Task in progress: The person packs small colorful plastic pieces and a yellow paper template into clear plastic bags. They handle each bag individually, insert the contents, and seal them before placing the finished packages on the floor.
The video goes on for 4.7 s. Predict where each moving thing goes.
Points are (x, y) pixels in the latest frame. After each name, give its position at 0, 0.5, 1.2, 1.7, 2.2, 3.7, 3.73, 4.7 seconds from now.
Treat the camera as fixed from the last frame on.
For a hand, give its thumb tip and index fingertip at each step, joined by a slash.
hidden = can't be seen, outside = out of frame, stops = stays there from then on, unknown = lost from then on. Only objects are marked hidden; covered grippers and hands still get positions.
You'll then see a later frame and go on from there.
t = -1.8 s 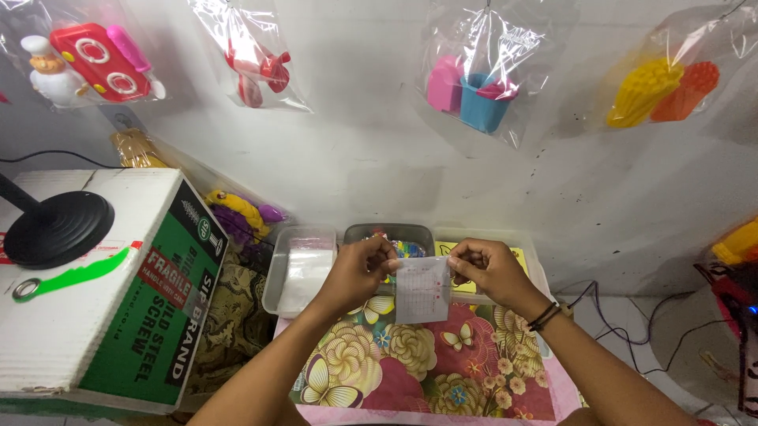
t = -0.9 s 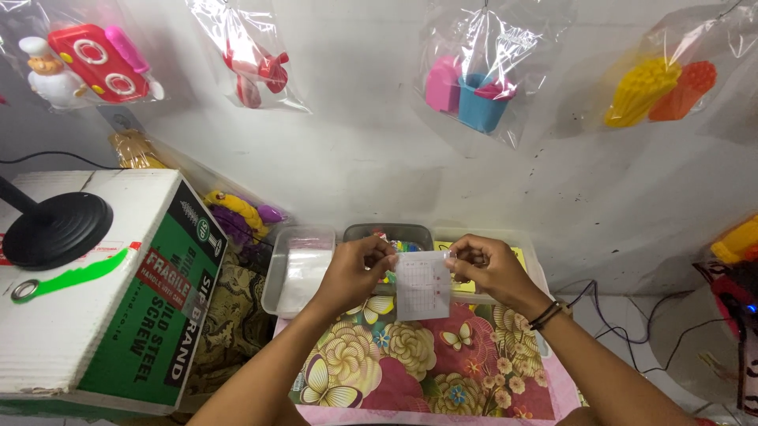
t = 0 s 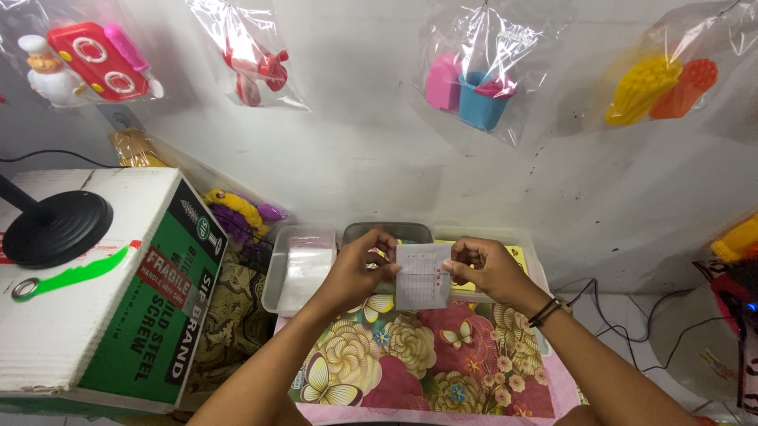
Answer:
left hand: (397, 271)/(395, 250) (400, 274)/(407, 262) (405, 280)/(417, 267) (402, 277)/(412, 269) (394, 262)/(395, 261) (403, 269)/(402, 266) stops
right hand: (448, 264)/(452, 263) (452, 262)/(455, 262) (441, 276)/(430, 261) (448, 269)/(442, 229) (455, 275)/(444, 218) (448, 267)/(442, 226) (447, 267)/(441, 227) (454, 265)/(456, 264)

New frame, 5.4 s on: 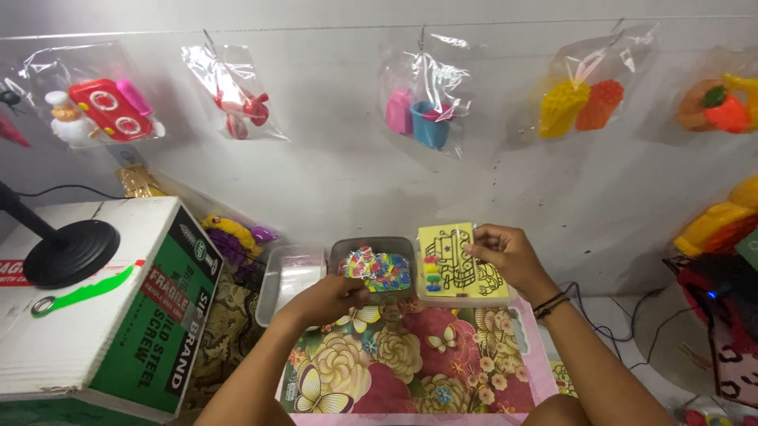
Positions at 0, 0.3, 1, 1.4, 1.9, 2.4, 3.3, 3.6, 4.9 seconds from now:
clear packet with yellow ship template and colorful pieces: (448, 257) (505, 261) (693, 417) outside outside outside outside outside outside
left hand: (361, 294)/(360, 306) (359, 300)/(357, 310) (355, 304)/(357, 301) (332, 304)/(334, 303) (306, 299)/(311, 297) (305, 306)/(310, 301) (268, 313)/(272, 310) (272, 311)/(277, 307) (279, 318)/(289, 311)
right hand: (467, 249)/(469, 245) (518, 248)/(516, 246) (699, 425)/(694, 424) outside outside outside outside outside outside

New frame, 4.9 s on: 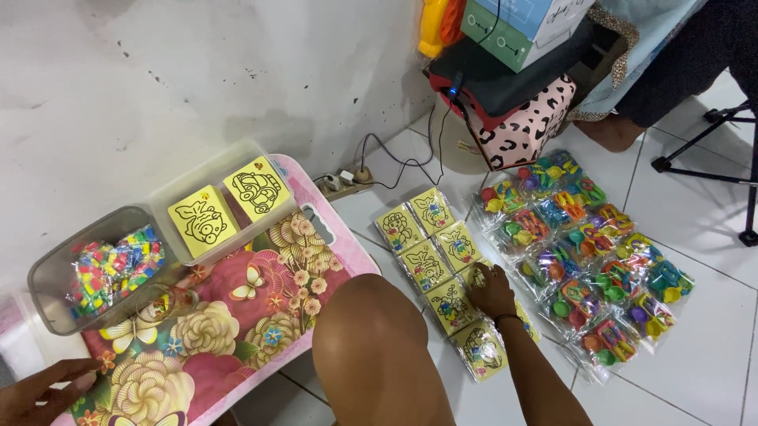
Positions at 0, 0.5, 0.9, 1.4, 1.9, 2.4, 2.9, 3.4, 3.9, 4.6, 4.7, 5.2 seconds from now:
clear packet with yellow ship template and colorful pieces: (476, 280) (476, 279) (475, 280) (475, 281) (480, 304) (480, 304) (480, 304) hidden hidden hidden hidden hidden
left hand: (82, 387)/(96, 368) (88, 383)/(98, 369) (88, 387)/(102, 371) (97, 384)/(109, 370) (99, 403)/(107, 388) (80, 370)/(100, 338) (45, 366)/(69, 342) (39, 367)/(62, 357) (32, 359)/(39, 351) (89, 357)/(84, 358) (87, 362)/(90, 363) (89, 353)/(81, 357)
right hand: (465, 287)/(476, 264) (458, 293)/(471, 266) (460, 294)/(470, 268) (461, 295)/(474, 266) (471, 275)/(481, 250) (450, 226)/(455, 199) (367, 204)/(358, 173) (192, 266)/(164, 241) (157, 325)/(163, 313) (212, 304)/(213, 298) (215, 305)/(217, 289) (220, 314)/(221, 302)

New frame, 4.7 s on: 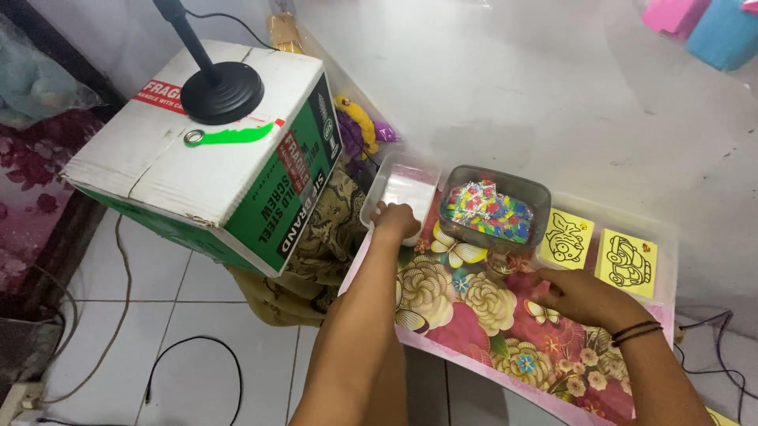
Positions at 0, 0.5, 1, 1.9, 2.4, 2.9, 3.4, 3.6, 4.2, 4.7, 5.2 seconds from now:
clear plastic bag: hidden (407, 199) (433, 171) (528, 248) (540, 244) (541, 247) (540, 244) (541, 240) (535, 243) (544, 243) (535, 242)
left hand: (410, 224)/(403, 223) (418, 222)/(406, 217) (438, 194)/(440, 190) (513, 252)/(525, 224) (518, 229)/(478, 194) (511, 227)/(507, 224) (507, 224)/(498, 226) (507, 222)/(497, 226) (504, 218)/(503, 225) (510, 223)/(512, 232) (506, 218)/(501, 235)
right hand: (537, 300)/(538, 287) (536, 310)/(532, 297) (532, 296)/(534, 279) (573, 257)/(566, 258) (584, 254)/(575, 251) (592, 244)/(587, 236) (599, 238)/(586, 247) (598, 234)/(585, 242) (587, 236)/(568, 234) (584, 237)/(550, 240) (609, 232)/(546, 242)

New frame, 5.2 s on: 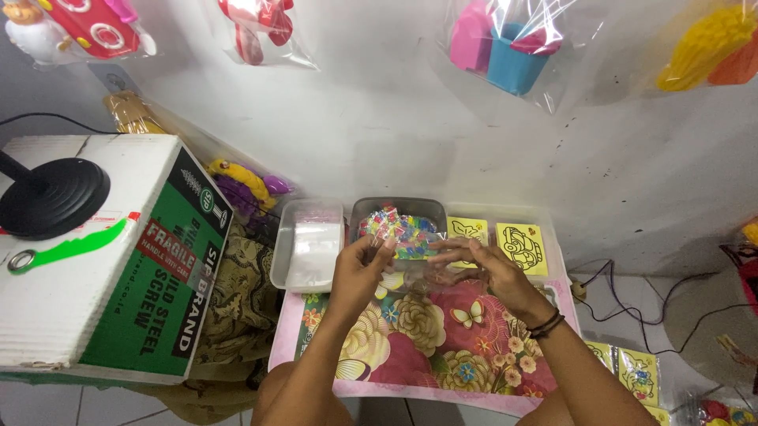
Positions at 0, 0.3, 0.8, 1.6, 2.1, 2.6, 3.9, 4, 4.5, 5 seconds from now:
clear plastic bag: (420, 258) (420, 254) (415, 242) (399, 235) (399, 237) (401, 238) (397, 237) (401, 237) (404, 251) (414, 260)
left hand: (391, 243)/(393, 259) (400, 248)/(400, 262) (390, 245)/(387, 255) (392, 241)/(386, 249) (392, 243)/(390, 249) (393, 246)/(392, 251) (395, 248)/(394, 255) (398, 244)/(398, 253) (412, 261)/(411, 256) (431, 274)/(427, 256)
right hand: (472, 235)/(431, 254) (471, 242)/(433, 231) (493, 230)/(442, 243) (478, 256)/(482, 242) (478, 251)/(488, 244) (490, 243)/(494, 240) (505, 252)/(523, 241) (504, 252)/(522, 241) (511, 256)/(513, 244) (502, 256)/(501, 246)

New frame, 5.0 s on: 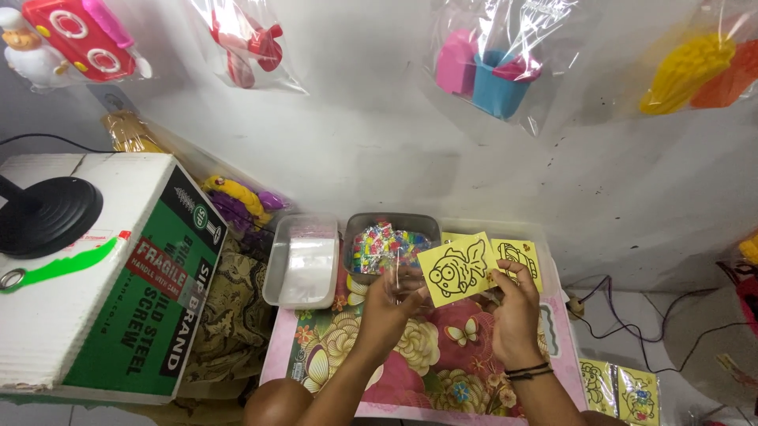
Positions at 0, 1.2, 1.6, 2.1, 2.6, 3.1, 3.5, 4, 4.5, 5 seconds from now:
clear plastic bag: (409, 278) (415, 274) (415, 275) (417, 275) (413, 275) (411, 276) (410, 276) (415, 284) (410, 280) (364, 260)
yellow paper template with fish drawing: (457, 269) (431, 271) (425, 272) (418, 275) (412, 275) (409, 276) (408, 276) (413, 284) (409, 281) (363, 260)
left hand: (425, 293)/(421, 274) (412, 289)/(406, 269) (414, 290)/(407, 266) (415, 290)/(409, 275) (413, 290)/(406, 278) (414, 291)/(407, 280) (413, 292)/(406, 282) (419, 300)/(414, 286) (411, 285)/(412, 278) (356, 253)/(357, 256)
right hand: (497, 274)/(496, 263) (467, 276)/(468, 269) (467, 275)/(462, 271) (460, 278)/(455, 273) (455, 281)/(446, 273) (451, 284)/(443, 271) (453, 280)/(444, 271) (475, 274)/(456, 269) (456, 285)/(443, 257) (430, 311)/(426, 296)

